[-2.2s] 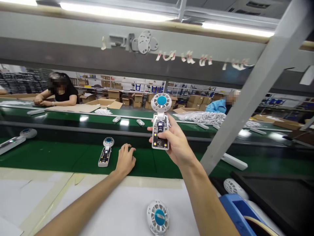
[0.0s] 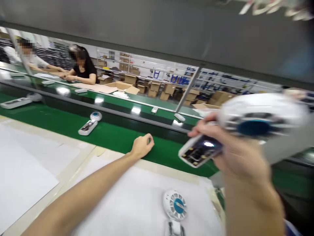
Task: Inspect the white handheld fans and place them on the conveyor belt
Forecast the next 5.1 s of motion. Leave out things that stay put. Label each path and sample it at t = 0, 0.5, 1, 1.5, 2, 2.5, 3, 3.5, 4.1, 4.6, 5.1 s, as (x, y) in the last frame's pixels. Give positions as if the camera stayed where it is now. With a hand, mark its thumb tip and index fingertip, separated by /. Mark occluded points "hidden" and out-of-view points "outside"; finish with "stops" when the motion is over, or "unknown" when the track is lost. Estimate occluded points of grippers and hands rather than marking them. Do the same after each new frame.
white handheld fan: (197, 129) (192, 135) (194, 139) (174, 168) (158, 161) hidden hidden hidden hidden hidden hidden
left hand: (152, 142)/(153, 143) (152, 142)/(152, 144) (165, 125)/(164, 128) (184, 130)/(183, 127) (167, 123)/(163, 135) (138, 107)/(139, 112) (141, 113)/(145, 117) (138, 108)/(147, 119) (144, 101)/(151, 125) (143, 89)/(153, 124) (153, 87)/(150, 116)

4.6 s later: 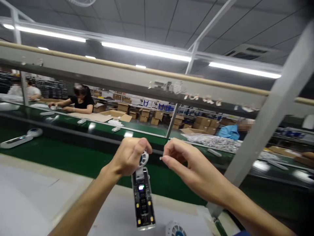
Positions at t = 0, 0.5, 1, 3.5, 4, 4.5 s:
white handheld fan: (142, 188) (138, 196) (131, 190) outside stops
left hand: (144, 139)/(149, 157) (149, 138)/(147, 151) (138, 129)/(140, 143) unknown
right hand: (164, 153)/(167, 157) (140, 158)/(145, 162) (139, 197)/(135, 184) outside outside (188, 190)/(183, 184)

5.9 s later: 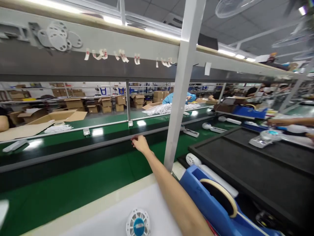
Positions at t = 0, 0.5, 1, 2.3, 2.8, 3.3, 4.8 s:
white handheld fan: hidden (82, 170) (89, 165) hidden hidden hidden hidden
white handheld fan: (190, 132) (190, 132) (190, 132) hidden (136, 145) (57, 137) (92, 117)

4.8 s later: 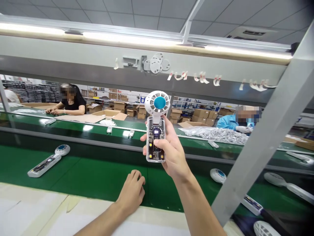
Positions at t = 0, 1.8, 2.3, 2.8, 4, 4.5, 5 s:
white handheld fan: (156, 127) hidden hidden (149, 145) (128, 183) (118, 193) (106, 206)
white handheld fan: (236, 192) (236, 192) (236, 192) (236, 192) (236, 192) (147, 182) (147, 181)
left hand: (139, 186)/(144, 186) (144, 189)/(144, 185) (144, 189)/(144, 185) (141, 183)/(144, 172) (130, 201)/(129, 170) unknown

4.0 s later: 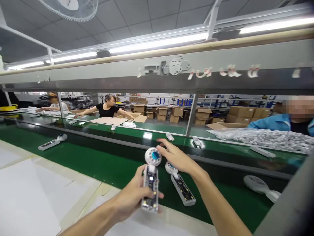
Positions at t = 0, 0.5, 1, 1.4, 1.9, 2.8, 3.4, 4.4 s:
white handheld fan: (152, 180) (143, 187) (133, 195) (123, 204) stops
white handheld fan: (180, 184) (169, 183) (165, 177) (149, 140) (128, 132) (160, 142) (156, 138) (156, 140)
white handheld fan: (264, 189) (264, 189) (264, 189) (264, 189) (215, 181) (196, 138) stops
right hand: (157, 147)/(157, 140) (158, 170)/(160, 161) (149, 155)/(155, 143) (174, 136)/(175, 131) (211, 179)/(218, 177) (189, 149)/(195, 122) (187, 154)/(193, 122) (192, 153)/(190, 127)

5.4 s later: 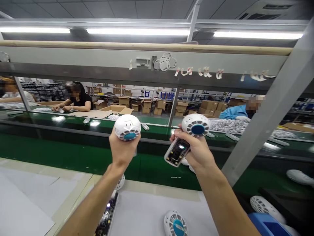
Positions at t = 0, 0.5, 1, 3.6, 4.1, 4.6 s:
white handheld fan: (128, 134) (124, 142) (122, 148) (22, 148) stops
white handheld fan: (186, 140) (166, 151) (159, 155) (90, 154) stops
white handheld fan: (189, 165) (189, 165) (189, 165) (144, 118) (144, 118) (133, 115)
white handheld fan: (302, 178) (302, 178) (302, 178) hidden hidden (162, 154)

